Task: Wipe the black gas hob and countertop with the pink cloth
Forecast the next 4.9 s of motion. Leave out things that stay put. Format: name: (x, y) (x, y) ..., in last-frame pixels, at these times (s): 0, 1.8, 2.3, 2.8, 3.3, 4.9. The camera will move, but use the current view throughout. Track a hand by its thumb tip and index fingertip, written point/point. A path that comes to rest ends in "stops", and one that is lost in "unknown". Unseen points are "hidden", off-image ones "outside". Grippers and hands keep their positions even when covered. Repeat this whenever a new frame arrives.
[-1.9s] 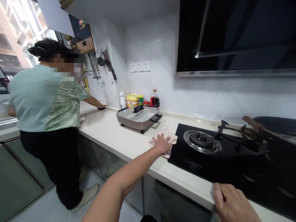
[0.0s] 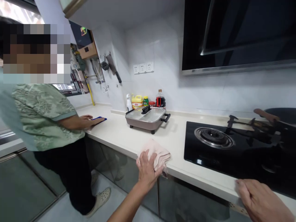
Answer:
pink cloth: (154, 157) (152, 163) (219, 184) (234, 193) (187, 170) outside
left hand: (159, 166)/(155, 154) (156, 169)/(156, 156) (227, 187)/(228, 179) (201, 171)/(203, 161) (177, 146)/(174, 147) (179, 152)/(175, 148)
right hand: (249, 189)/(239, 185) (241, 193)/(237, 183) (260, 195)/(249, 182) (217, 194)/(222, 177) (178, 175)/(178, 162) outside

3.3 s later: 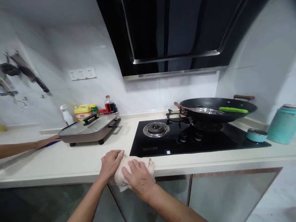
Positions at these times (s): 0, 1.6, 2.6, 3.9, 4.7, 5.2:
pink cloth: (133, 171) (224, 163) (234, 163) (207, 159) (173, 143) (174, 139)
left hand: (122, 152)/(122, 153) (125, 156)/(125, 153) (126, 156)/(125, 154) (125, 155)/(124, 158) (126, 158)/(125, 160) (125, 157)/(125, 160)
right hand: (125, 181)/(123, 167) (225, 170)/(216, 161) (226, 155)/(219, 149) (196, 150)/(197, 147) (165, 133)/(167, 130) (161, 132)/(165, 131)

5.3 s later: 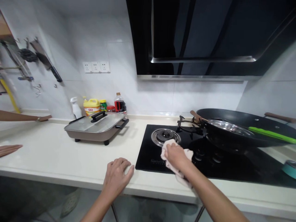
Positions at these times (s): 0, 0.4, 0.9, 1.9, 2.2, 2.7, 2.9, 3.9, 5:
pink cloth: (176, 160) (183, 152) (188, 149) (197, 145) (191, 140) (206, 144) (209, 146) (226, 182) (175, 165)
right hand: (165, 151)/(167, 149) (174, 148)/(171, 143) unknown

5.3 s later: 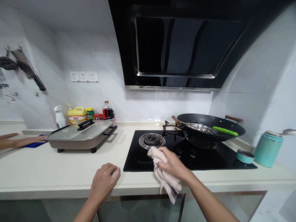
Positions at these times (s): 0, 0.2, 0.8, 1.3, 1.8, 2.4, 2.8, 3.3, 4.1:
pink cloth: (164, 173) (178, 153) (196, 179) (198, 163) (215, 166) (218, 167) (220, 164) (216, 167) (158, 172)
left hand: (118, 168)/(117, 172) (118, 168)/(117, 172) (118, 168)/(117, 172) (118, 168)/(117, 172) (118, 168)/(117, 172) (118, 168)/(117, 171) (118, 168)/(117, 171) (118, 168)/(117, 171) (118, 166)/(117, 166)
right hand: (160, 162)/(156, 150) (173, 146)/(172, 139) (194, 172)/(185, 162) (196, 165)/(189, 156) (205, 156)/(204, 148) (195, 153)/(192, 148) (192, 152)/(195, 150) (202, 155)/(202, 148) (151, 172)/(151, 161)

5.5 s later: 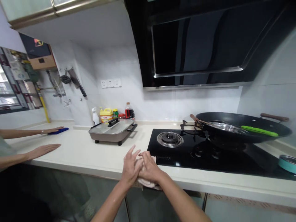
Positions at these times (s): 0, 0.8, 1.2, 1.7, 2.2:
pink cloth: (147, 171) (144, 172) (132, 152) (143, 138) (143, 150)
left hand: (140, 158)/(140, 150) (147, 183)/(146, 172) (136, 149)/(132, 145) (151, 137)/(146, 134) (148, 147)/(145, 146)
right hand: (138, 172)/(137, 158) (183, 168)/(181, 162) (182, 170)/(181, 163) (182, 177)/(180, 166) (183, 171)/(183, 164)

